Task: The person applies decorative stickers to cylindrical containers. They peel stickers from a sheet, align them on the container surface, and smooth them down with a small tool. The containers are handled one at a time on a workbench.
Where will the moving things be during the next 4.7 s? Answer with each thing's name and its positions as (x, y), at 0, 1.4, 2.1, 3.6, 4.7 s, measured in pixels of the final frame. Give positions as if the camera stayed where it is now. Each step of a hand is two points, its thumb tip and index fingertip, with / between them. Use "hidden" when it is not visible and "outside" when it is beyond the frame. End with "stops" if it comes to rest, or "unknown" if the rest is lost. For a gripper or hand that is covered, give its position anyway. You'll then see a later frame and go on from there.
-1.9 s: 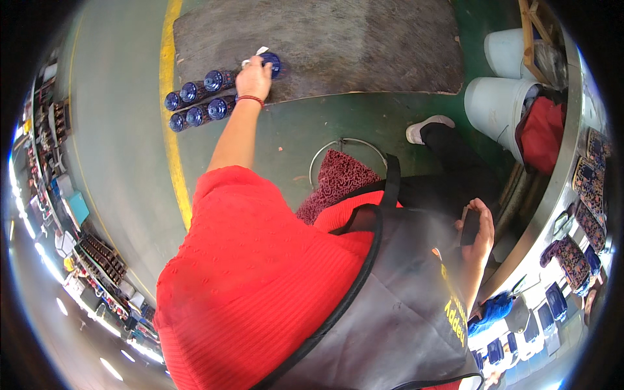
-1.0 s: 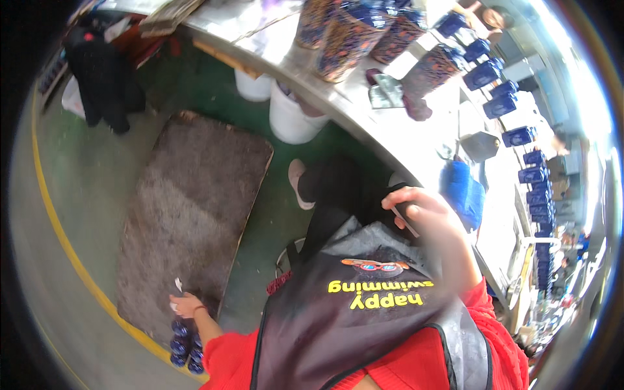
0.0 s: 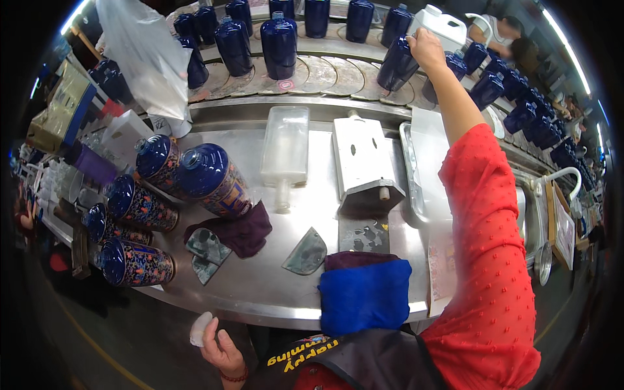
glossy blue bottle: (398, 64) (531, 236) (508, 239) (529, 226) (374, 252)
left hand: (221, 331)/(213, 319) (473, 268)/(476, 239) (407, 291)/(407, 264) (432, 300)/(446, 252) (379, 250)/(345, 208)
right hand: (407, 37)/(414, 35) (545, 215)/(547, 219) (507, 236)/(511, 235) (562, 208)/(561, 209) (413, 201)/(401, 184)

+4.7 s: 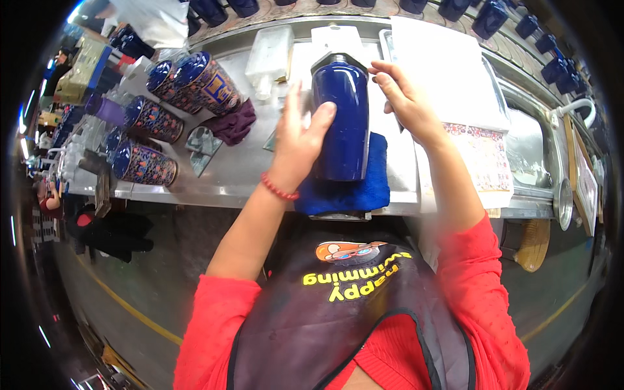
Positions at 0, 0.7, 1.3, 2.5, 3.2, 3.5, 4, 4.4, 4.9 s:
floral sticker with gold characters: (434, 156) (441, 152) (432, 148) (454, 166) (518, 155) (517, 161) (529, 145) (520, 103) (486, 91)
left hand: (338, 109)/(313, 84) (424, 128)/(423, 123) (404, 117)/(396, 123) (447, 156)/(449, 153) (378, 165)/(376, 141) (329, 188)/(320, 136) (336, 155)/(308, 111) (338, 152)/(310, 108) (329, 170)/(309, 135)
right hand: (380, 73)/(371, 64) (469, 144)/(463, 127) (478, 149)/(475, 134) (468, 155)/(474, 144) (534, 150)/(535, 156) (524, 162)/(529, 165) (543, 129)/(547, 131) (537, 85)/(543, 89) (507, 69)/(520, 75)

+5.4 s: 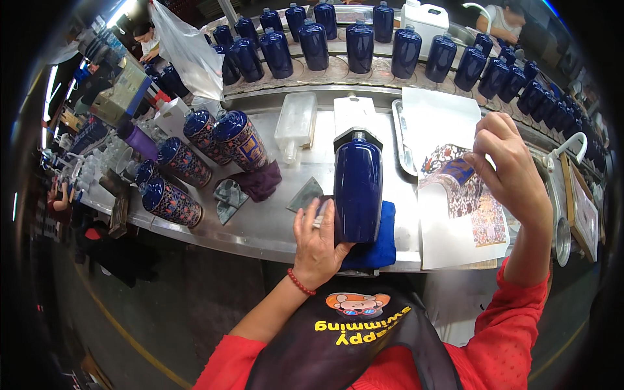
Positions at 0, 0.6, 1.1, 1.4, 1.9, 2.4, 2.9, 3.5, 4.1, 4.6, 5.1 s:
floral sticker with gold characters: (453, 177) (417, 188) (372, 218) (362, 207) (363, 200) (360, 195) stops
left hand: (358, 240)/(330, 199) (380, 254)/(351, 166) (353, 196)/(347, 196) (337, 179)/(333, 182) (334, 168)/(332, 175) (332, 159)/(329, 166) (351, 215)/(344, 170) (341, 217)/(338, 168) (354, 209)/(341, 158) (352, 214)/(341, 159) (348, 215)/(333, 157)
right hand: (472, 155)/(485, 152) (430, 170)/(450, 167) (393, 190)/(409, 181) (382, 188)/(391, 177) (383, 169)/(395, 167) (376, 158)/(392, 155) (379, 200)/(372, 171) (372, 223)/(376, 183) (371, 201)/(378, 162) (370, 205)/(375, 165) (375, 201)/(380, 162)

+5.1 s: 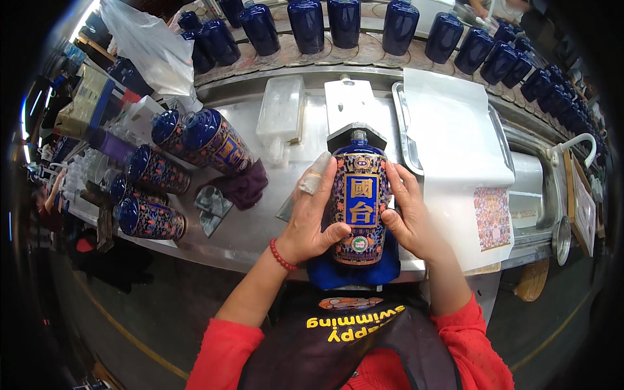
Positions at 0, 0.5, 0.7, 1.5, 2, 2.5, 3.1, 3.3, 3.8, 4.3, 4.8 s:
left hand: (351, 234)/(330, 160) (348, 239)/(323, 165) (348, 241)/(327, 168) (357, 229)/(332, 166) (353, 232)/(333, 162) (349, 250)/(337, 166) (348, 255)/(337, 169) (348, 255)/(341, 172) (348, 252)/(339, 169) (350, 252)/(343, 173) (352, 252)/(343, 171)
right hand: (381, 215)/(386, 164) (382, 221)/(390, 166) (380, 225)/(389, 168) (392, 218)/(403, 166) (385, 227)/(393, 173) (374, 247)/(382, 176) (374, 259)/(382, 175) (377, 262)/(384, 174) (375, 259)/(380, 178) (373, 256)/(379, 180) unknown

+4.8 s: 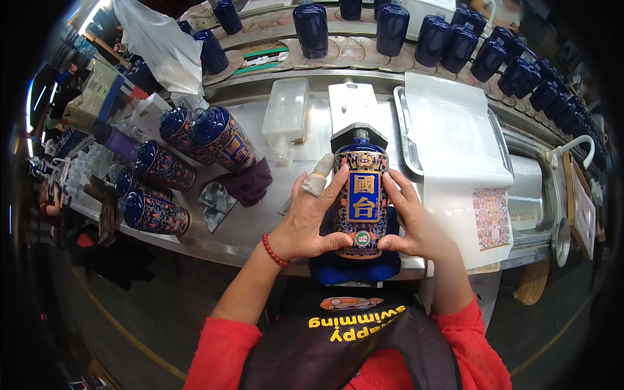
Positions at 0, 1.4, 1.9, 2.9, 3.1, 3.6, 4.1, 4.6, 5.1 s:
black squeegee with white edge: hidden hidden (369, 174) (392, 219) (397, 216) hidden hidden hidden (381, 221)
gray-green fan-shaped scraper: (286, 207) (286, 207) (286, 207) (286, 207) (286, 207) (286, 207) (286, 207) (295, 202) (303, 197)
left hand: (354, 247)/(346, 169) (350, 248)/(347, 166) (354, 248)/(342, 164) (370, 251)/(342, 172) (359, 221)/(333, 156) (354, 202)/(328, 146) (357, 224)/(329, 153) (352, 247)/(331, 154) (297, 201)/(286, 180)

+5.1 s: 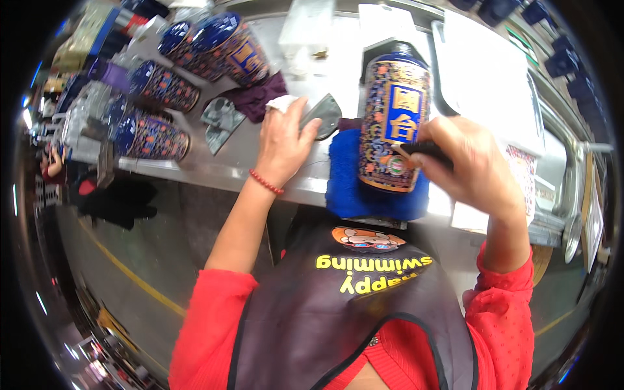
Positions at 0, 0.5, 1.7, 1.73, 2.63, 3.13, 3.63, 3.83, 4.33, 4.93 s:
glossy blue bottle: (394, 121) (394, 121) (395, 119) (394, 120) (400, 116) (404, 120) (408, 122) (409, 122) (416, 121) (392, 118)
floral sticker with gold characters: (400, 123) (400, 123) (390, 120) (389, 122) (397, 114) (403, 121) (410, 122) (412, 121) (419, 124) (387, 122)
black squeegee with white edge: (417, 151) (418, 69) (447, 154) (444, 154) (437, 145) (437, 153) (442, 149) (449, 147) (431, 135) (409, 185)
gray-green fan-shaped scraper: (323, 115) (326, 115) (306, 115) stops
left hand: (315, 121)/(304, 97) (325, 121)/(328, 98) (389, 193)/(374, 119) (386, 190)/(373, 120) (385, 200)/(404, 167) (392, 199)/(380, 108) (418, 140)/(419, 68) (423, 143)/(425, 70) (415, 177)/(406, 78) (381, 188)/(352, 117)
right hand: (423, 153)/(430, 140) (420, 69)/(412, 57) (454, 134)/(450, 119) (452, 136)/(448, 121) (438, 129)/(441, 112) (436, 140)/(439, 126) (443, 140)/(445, 121) (450, 135)/(453, 117) (435, 123)/(437, 104) (407, 211)/(402, 199)

